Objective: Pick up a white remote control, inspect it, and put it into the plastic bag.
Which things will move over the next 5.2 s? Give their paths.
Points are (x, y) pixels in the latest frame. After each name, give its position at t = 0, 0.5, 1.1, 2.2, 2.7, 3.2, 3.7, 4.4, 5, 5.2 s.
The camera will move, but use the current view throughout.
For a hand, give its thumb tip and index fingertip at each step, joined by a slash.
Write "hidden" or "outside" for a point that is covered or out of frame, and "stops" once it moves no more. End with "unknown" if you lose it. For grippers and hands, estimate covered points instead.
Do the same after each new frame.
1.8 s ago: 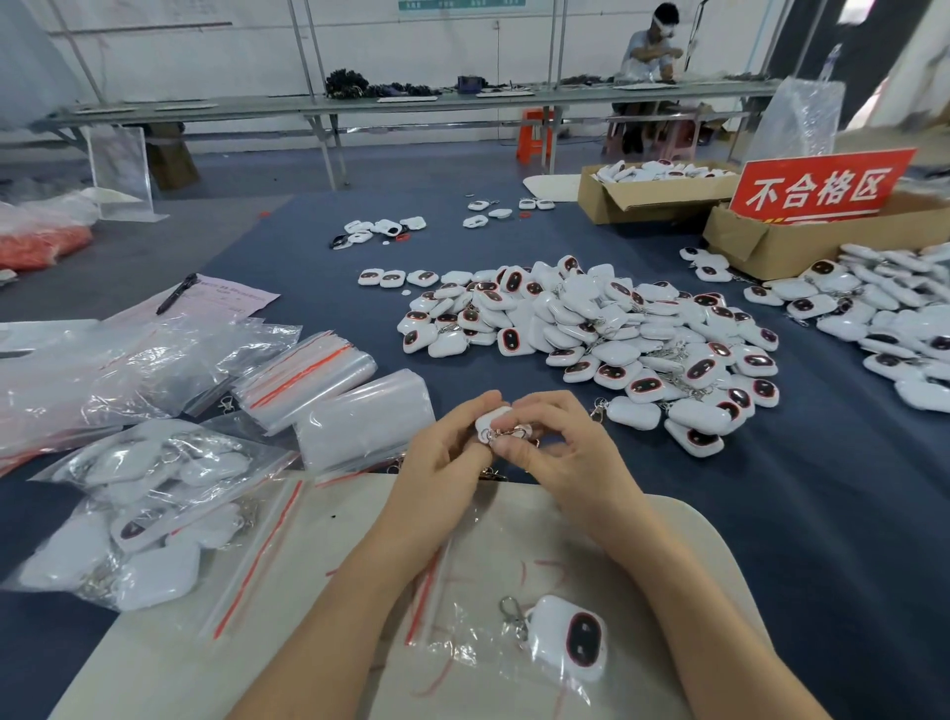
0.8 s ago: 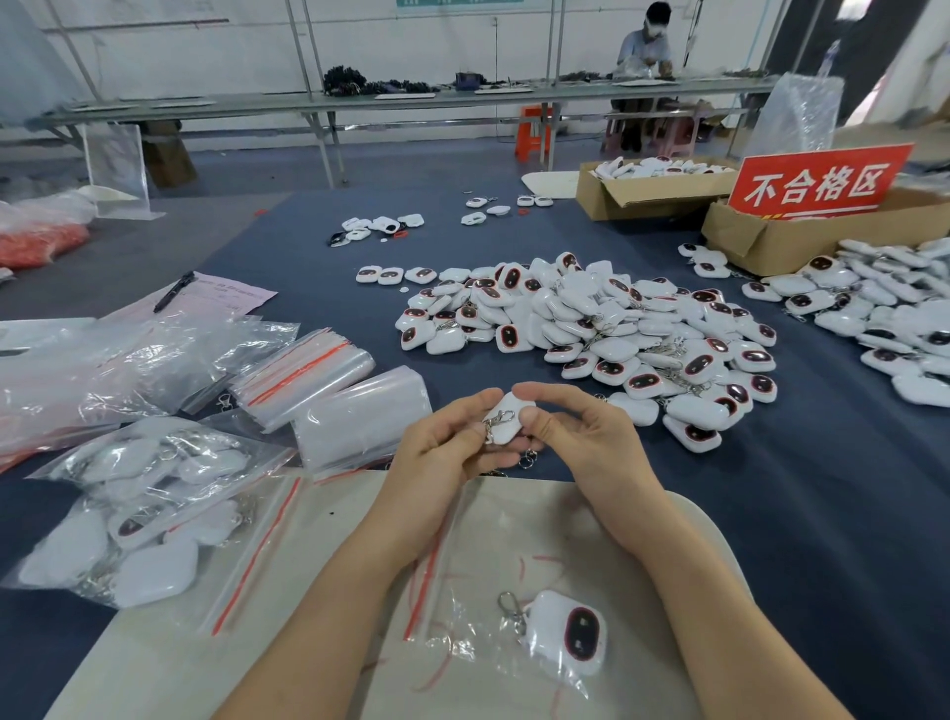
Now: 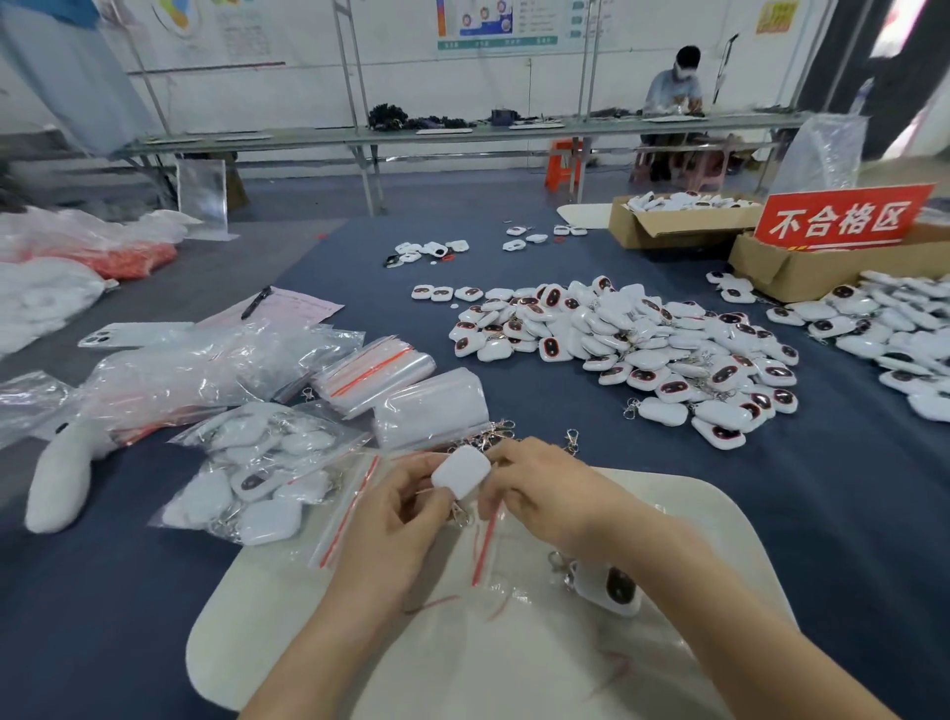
white remote control with keychain: (462, 471) (478, 489) (519, 529) hidden (568, 521) (572, 522) (592, 524) stops
clear zip bag with red seal: (561, 564) (579, 567) (588, 570) (593, 563) (592, 550) (598, 552) (607, 555) (560, 563) stops
left hand: (452, 492)/(463, 464) (462, 502)/(477, 483) (501, 524)/(527, 511) (537, 549)/(542, 557) (535, 552)/(505, 572) (535, 573)/(510, 573) (548, 567)/(512, 578) (540, 412)/(549, 415) (594, 362)/(609, 347) (599, 356)/(609, 345)
right hand: (508, 487)/(478, 510) (520, 489)/(505, 497) (522, 477)/(506, 498) (520, 482)/(500, 491) (584, 583)/(604, 543) (606, 574)/(592, 556) (600, 563)/(593, 508) (625, 396)/(609, 383) (652, 395)/(638, 382) (646, 394)/(631, 380)

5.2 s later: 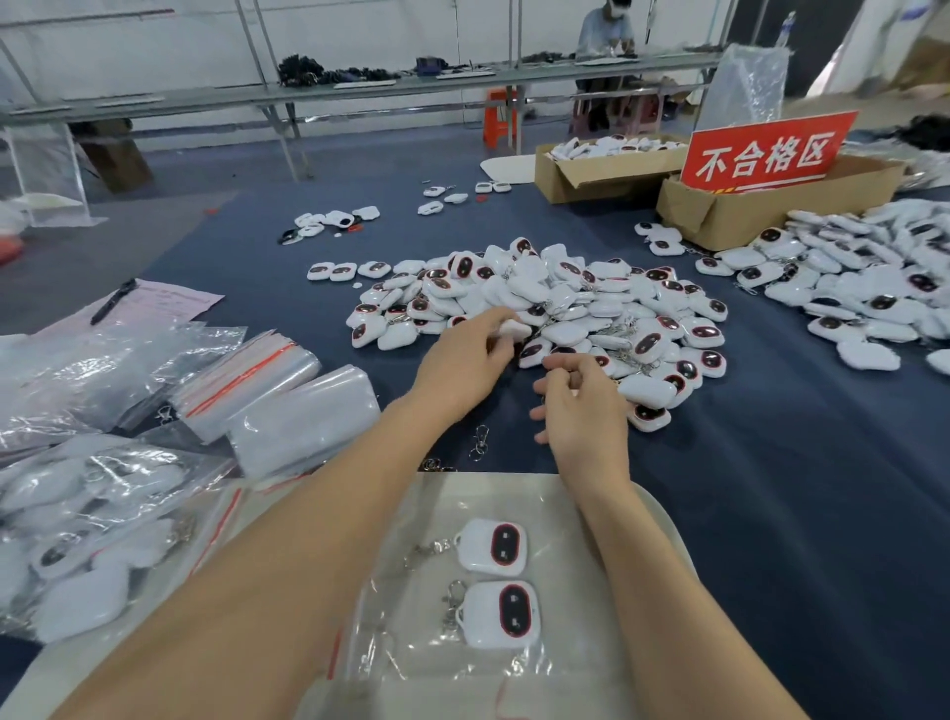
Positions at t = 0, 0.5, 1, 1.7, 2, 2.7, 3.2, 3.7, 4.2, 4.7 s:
white remote control with keychain: (514, 330) (450, 392) (442, 395) (443, 396) (446, 397) (448, 397) (446, 408) (445, 407) (431, 399) (429, 398)
left hand: (508, 334)/(521, 319) (441, 417)/(461, 393) (429, 414)/(441, 391) (430, 416)/(446, 403) (431, 416)/(448, 397) (431, 414)/(448, 393) (425, 408)/(449, 385) (411, 391)/(451, 389) (425, 413)/(441, 382) (428, 418)/(429, 366)
right hand: (560, 375)/(541, 361) (466, 402)/(457, 365) (462, 415)/(450, 368) (461, 413)/(448, 369) (459, 411)/(448, 373) (460, 411)/(452, 374) (458, 403)/(453, 403) (460, 401)/(456, 403) (456, 395)/(440, 373) (450, 406)/(437, 378)

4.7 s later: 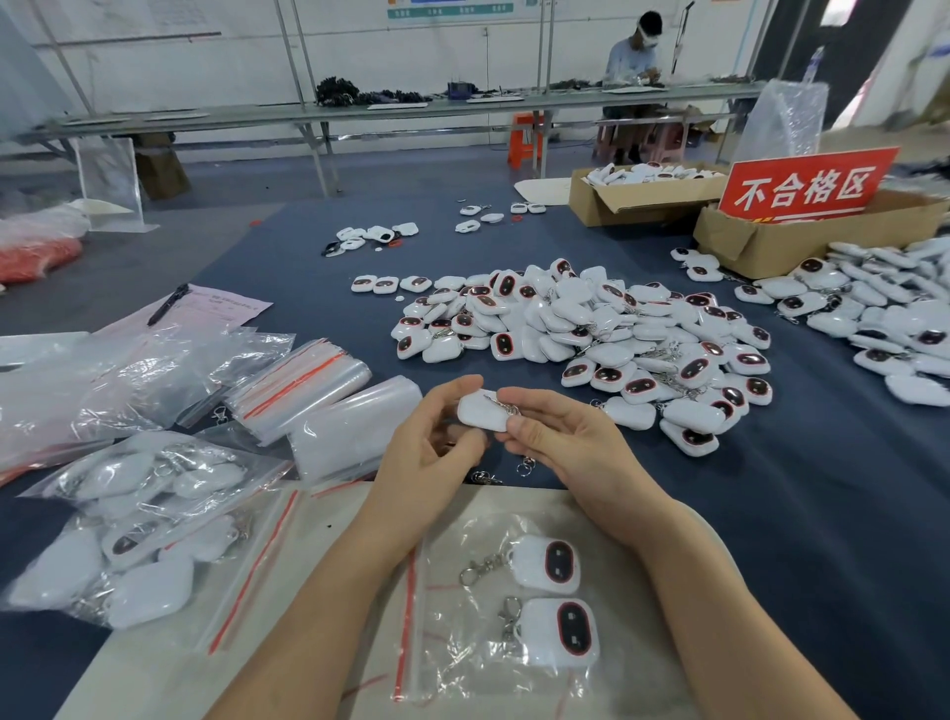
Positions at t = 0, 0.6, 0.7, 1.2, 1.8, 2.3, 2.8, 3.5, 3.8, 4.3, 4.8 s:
white remote control with keychain: (485, 411) (500, 419) (500, 420) (499, 412) (478, 405) (476, 421) (497, 413) (494, 414) (458, 423) (298, 532) (405, 585)
clear zip bag with red seal: (511, 606) (511, 606) (511, 606) (511, 606) (511, 606) (511, 606) (511, 606) (511, 606) (511, 606) (508, 609) (525, 622)
left hand: (482, 431)/(487, 380) (469, 401)/(492, 449) (467, 402)/(498, 435) (483, 403)/(511, 405) (477, 425)/(476, 393) (477, 425)/(487, 407) (467, 412)/(488, 393) (482, 433)/(488, 405) (445, 431)/(457, 418) (293, 508)/(315, 497) (409, 571)/(429, 568)
right hand: (506, 420)/(494, 392) (518, 394)/(495, 402) (517, 398)/(493, 394) (507, 410)/(490, 390) (506, 419)/(493, 376) (501, 426)/(486, 398) (507, 412)/(507, 373) (512, 418)/(511, 373) (528, 401)/(518, 376) (439, 533)/(398, 560) (440, 518)/(417, 546)

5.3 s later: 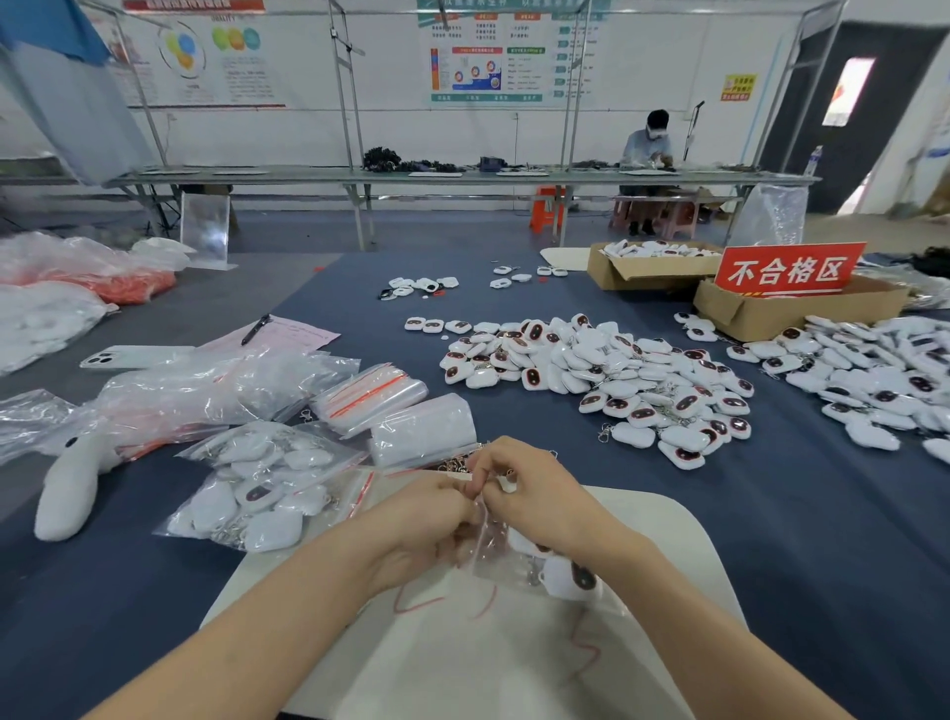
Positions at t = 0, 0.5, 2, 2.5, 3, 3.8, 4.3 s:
white remote control with keychain: (524, 542) (545, 549) stops
white remote control with keychain: (534, 379) (534, 379) (534, 379) (531, 384) (528, 390) (522, 412) (509, 401)
clear zip bag with red seal: (552, 564) (553, 554) (528, 572) stops
left hand: (471, 527)/(495, 515) (500, 517)/(488, 505) (517, 415)/(522, 405) (546, 386)/(532, 367) (534, 394)/(530, 380) (517, 424)/(527, 422) (508, 412)/(521, 416)
right hand: (490, 486)/(469, 490) (570, 467)/(537, 462) (570, 415)/(554, 415) (577, 412)/(560, 407) (577, 411)/(560, 405) (534, 407)/(526, 386) (527, 409)/(520, 403)

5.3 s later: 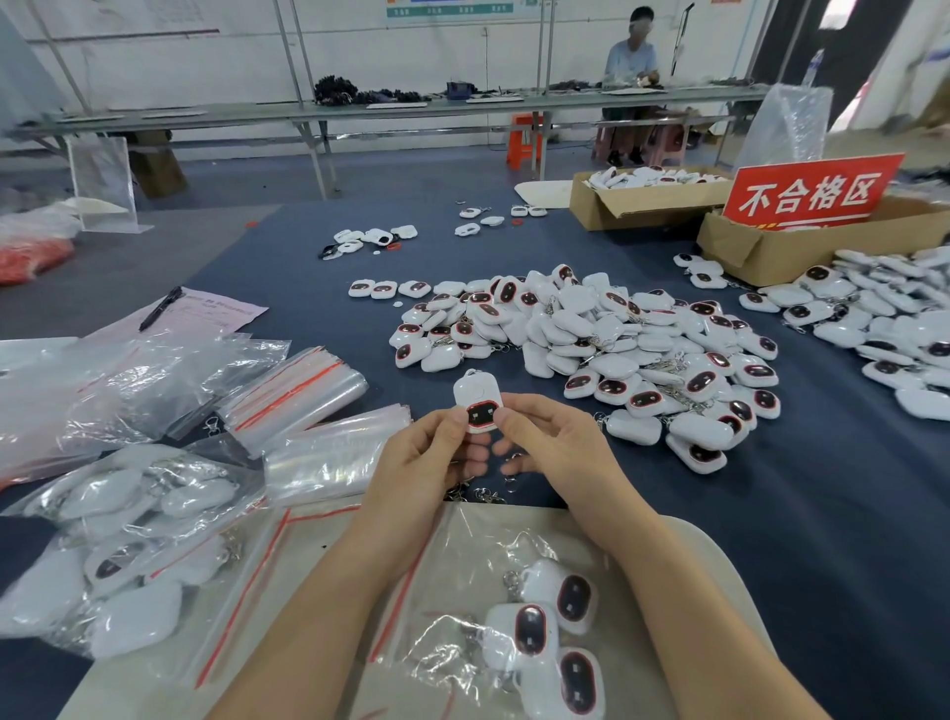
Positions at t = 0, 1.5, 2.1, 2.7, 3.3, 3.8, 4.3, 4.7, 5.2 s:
white remote control with keychain: (478, 401) (464, 430) (480, 417) (475, 414) (474, 420) (484, 419) (480, 415) (489, 426) (504, 430)
left hand: (462, 410)/(495, 419) (461, 406)/(485, 425) (477, 416)/(489, 408) (478, 429)/(478, 401) (469, 434)/(469, 390) (469, 432)/(487, 401) (470, 429)/(482, 397) (469, 427)/(469, 389) (473, 430)/(482, 403)
right hand: (493, 415)/(485, 400) (484, 431)/(473, 432) (500, 399)/(484, 396) (506, 403)/(478, 398) (494, 426)/(485, 389) (501, 434)/(493, 379) (496, 428)/(487, 395) (485, 440)/(497, 422) (494, 441)/(493, 425)

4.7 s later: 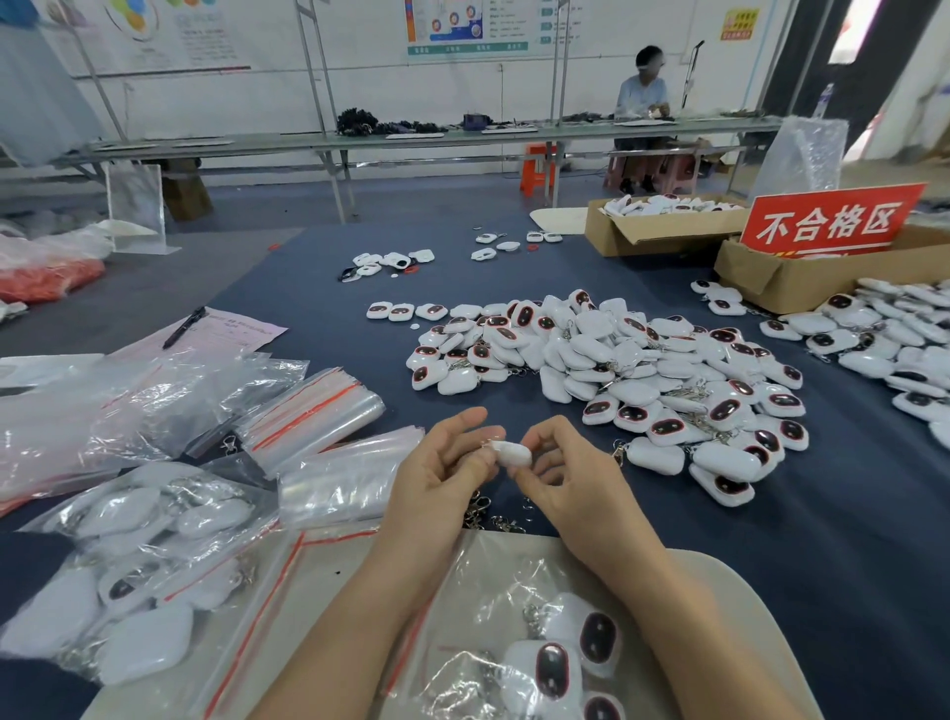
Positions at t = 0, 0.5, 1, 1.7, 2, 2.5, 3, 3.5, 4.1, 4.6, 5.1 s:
white remote control with keychain: (509, 453) (523, 456) (522, 444) (513, 449) (508, 448) (508, 449) (462, 432) (377, 569) (458, 609) (486, 652) (499, 618)
clear zip bag with red seal: (517, 641) (517, 641) (517, 641) (517, 641) (517, 641) (517, 641) (517, 641) (517, 667) (552, 694) (549, 687) (557, 670)
left hand: (487, 453)/(488, 414) (492, 456)/(502, 428) (517, 453)/(518, 426) (490, 447)/(505, 430) (484, 464)/(512, 433) (495, 472)/(528, 431) (455, 447)/(471, 432) (372, 573)/(387, 593) (419, 646)/(447, 621) (455, 708)/(475, 674) (465, 698)/outside
right hand: (503, 466)/(517, 448) (512, 468)/(512, 451) (506, 452)/(508, 421) (514, 459)/(490, 431) (503, 463)/(505, 419) (510, 451)/(515, 429) (537, 428)/(519, 410) (468, 539)/(424, 567) (467, 541)/(441, 578) (507, 504)/(465, 511) (587, 492)/(537, 487)

